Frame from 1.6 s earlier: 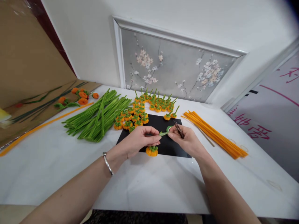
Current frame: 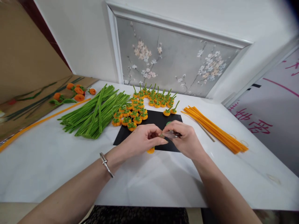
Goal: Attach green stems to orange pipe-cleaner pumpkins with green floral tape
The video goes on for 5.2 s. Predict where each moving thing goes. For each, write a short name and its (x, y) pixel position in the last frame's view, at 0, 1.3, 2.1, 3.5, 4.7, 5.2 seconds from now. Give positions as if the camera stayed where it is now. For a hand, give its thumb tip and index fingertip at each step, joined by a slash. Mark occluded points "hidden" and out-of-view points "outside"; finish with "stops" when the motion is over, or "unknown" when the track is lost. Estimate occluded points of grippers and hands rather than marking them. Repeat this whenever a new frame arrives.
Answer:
orange pipe-cleaner pumpkin with green stem: (151, 150) (145, 145) (146, 147) (144, 148) (147, 155) (144, 155)
small metal thread snips: (176, 134) (166, 138) (158, 141) hidden hidden hidden
left hand: (165, 138)/(160, 142) (154, 125)/(154, 133) (156, 128)/(152, 136) (161, 132)/(158, 135) (164, 143)/(162, 134) (163, 146)/(162, 135)
right hand: (167, 133)/(163, 136) (162, 130)/(161, 143) (157, 130)/(153, 141) (177, 123)/(175, 122) (165, 137)/(165, 144) (166, 140)/(163, 147)

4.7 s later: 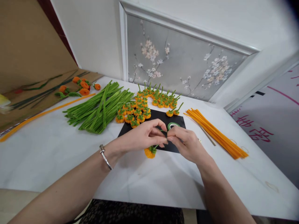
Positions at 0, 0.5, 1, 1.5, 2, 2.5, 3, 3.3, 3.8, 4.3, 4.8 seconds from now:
orange pipe-cleaner pumpkin with green stem: (150, 152) (148, 152) (147, 148) (143, 149) (142, 147) (145, 149) (145, 152) (148, 148) (148, 149) (148, 150) (149, 148)
left hand: (168, 142)/(166, 133) (166, 145)/(166, 134) (163, 144)/(163, 134) (163, 139)/(163, 134) (162, 138)/(161, 132) (160, 145)/(162, 138) (164, 143)/(164, 135) (165, 138)/(165, 129) (163, 136)/(170, 126) (167, 138)/(169, 130) (165, 144)/(168, 134)
right hand: (169, 136)/(168, 143) (170, 139)/(166, 146) (167, 137)/(166, 144) (169, 136)/(164, 143) (167, 137)/(161, 135) (163, 138)/(163, 143) (167, 138)/(164, 143) (177, 126)/(171, 129) (166, 131)/(172, 140) (170, 135)/(168, 141) (168, 138)/(165, 144)

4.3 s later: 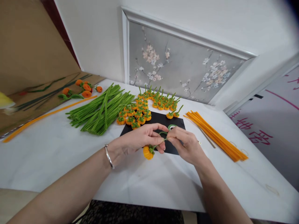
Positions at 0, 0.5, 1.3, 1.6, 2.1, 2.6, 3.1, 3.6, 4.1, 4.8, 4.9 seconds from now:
orange pipe-cleaner pumpkin with green stem: (149, 152) (150, 149) (149, 153) (150, 153) (162, 123) hidden hidden hidden hidden hidden hidden
roll of green floral tape: (172, 128) (172, 128) (172, 128) (172, 128) (172, 128) (172, 128) (172, 128) (172, 128) (176, 129) (188, 133) (189, 133)
left hand: (167, 139)/(169, 132) (166, 145)/(168, 136) (166, 141)/(170, 131) (167, 143)/(172, 132) (154, 123)/(156, 124) (166, 163)/(169, 167) (160, 159)/(163, 159) (155, 120)/(157, 125) (162, 128)/(163, 130) (172, 107)/(170, 105) (173, 108)/(171, 107)
right hand: (170, 137)/(168, 143) (168, 140)/(166, 145) (175, 133)/(168, 133) (168, 138)/(166, 143) (181, 117)/(179, 121) (125, 116)/(124, 120) (119, 120)/(121, 119) (175, 113)/(172, 111) (177, 137)/(173, 134) (187, 128)/(184, 128) (185, 128)/(181, 129)

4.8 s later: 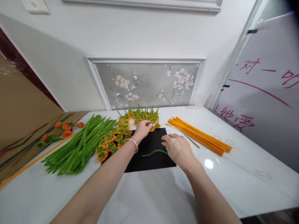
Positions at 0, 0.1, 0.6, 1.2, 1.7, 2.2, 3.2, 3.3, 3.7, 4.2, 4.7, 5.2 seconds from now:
orange pipe-cleaner pumpkin with green stem: (151, 128) (151, 129) (147, 145) (141, 154) (142, 160) (147, 158) (145, 161) (144, 162) (145, 162) (143, 165) (142, 169) (143, 166)
roll of green floral tape: (163, 148) (164, 148) (171, 149) hidden hidden hidden hidden hidden hidden hidden hidden (156, 156)
left hand: (152, 123)/(151, 121) (154, 124)/(153, 123) (150, 140)/(148, 142) (141, 158)/(138, 148) (144, 161)/(145, 157) (145, 161)/(146, 155) (140, 157)/(145, 157) (140, 158)/(142, 155) (141, 159)/(145, 157) (145, 166)/(142, 167) (143, 167)/(140, 169) (142, 164)/(143, 169)
right hand: (165, 142)/(163, 143) (162, 142)/(161, 144) (149, 157)/(147, 155) (149, 146)/(150, 146) (144, 155)/(142, 158) (147, 151)/(146, 151) (145, 155)/(145, 158) (145, 156)/(144, 160) (146, 156)/(144, 160) (148, 159)/(143, 161) (145, 159)/(143, 160) (145, 160)/(140, 155)

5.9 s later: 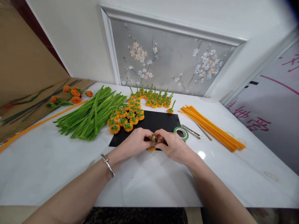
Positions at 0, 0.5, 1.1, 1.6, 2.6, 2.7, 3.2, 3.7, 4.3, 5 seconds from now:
orange pipe-cleaner pumpkin with green stem: (152, 145) (153, 145) (154, 148) (158, 144) (159, 133) (160, 134) (158, 137) (156, 136) (152, 143) (153, 146)
roll of green floral tape: (181, 133) (181, 133) (181, 133) hidden hidden hidden hidden hidden hidden (174, 140)
left hand: (154, 144)/(154, 148) (154, 143)/(154, 146) (157, 149)/(158, 150) (158, 139)/(161, 129) (166, 140)/(162, 127) (166, 144)/(163, 129) (156, 125)/(161, 131) (162, 141)/(164, 137) (165, 147)/(155, 145) (159, 144)/(155, 149)
right hand: (158, 144)/(154, 140) (159, 141)/(158, 143) (158, 142)/(153, 142) (163, 135)/(161, 141) (166, 131)/(166, 136) (167, 131)/(166, 136) (166, 133)/(165, 137) (165, 133)/(165, 138) (158, 140)/(163, 135) (162, 139)/(158, 132)

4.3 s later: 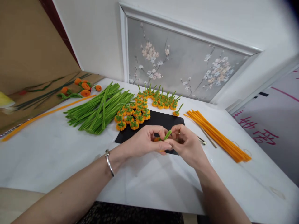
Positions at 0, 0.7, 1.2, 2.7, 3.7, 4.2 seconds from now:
orange pipe-cleaner pumpkin with green stem: (159, 142) (160, 146) (158, 142) (161, 143) (163, 147) (163, 142)
left hand: (173, 147)/(163, 145) (166, 144)/(162, 148) (161, 140)/(159, 144) (163, 141)/(159, 148) (169, 138)/(161, 149) (168, 145)/(168, 138)
right hand: (165, 140)/(171, 136) (169, 139)/(166, 132) (162, 140)/(165, 136) (165, 140)/(162, 141) (167, 142)/(166, 136) (171, 136)/(167, 137)

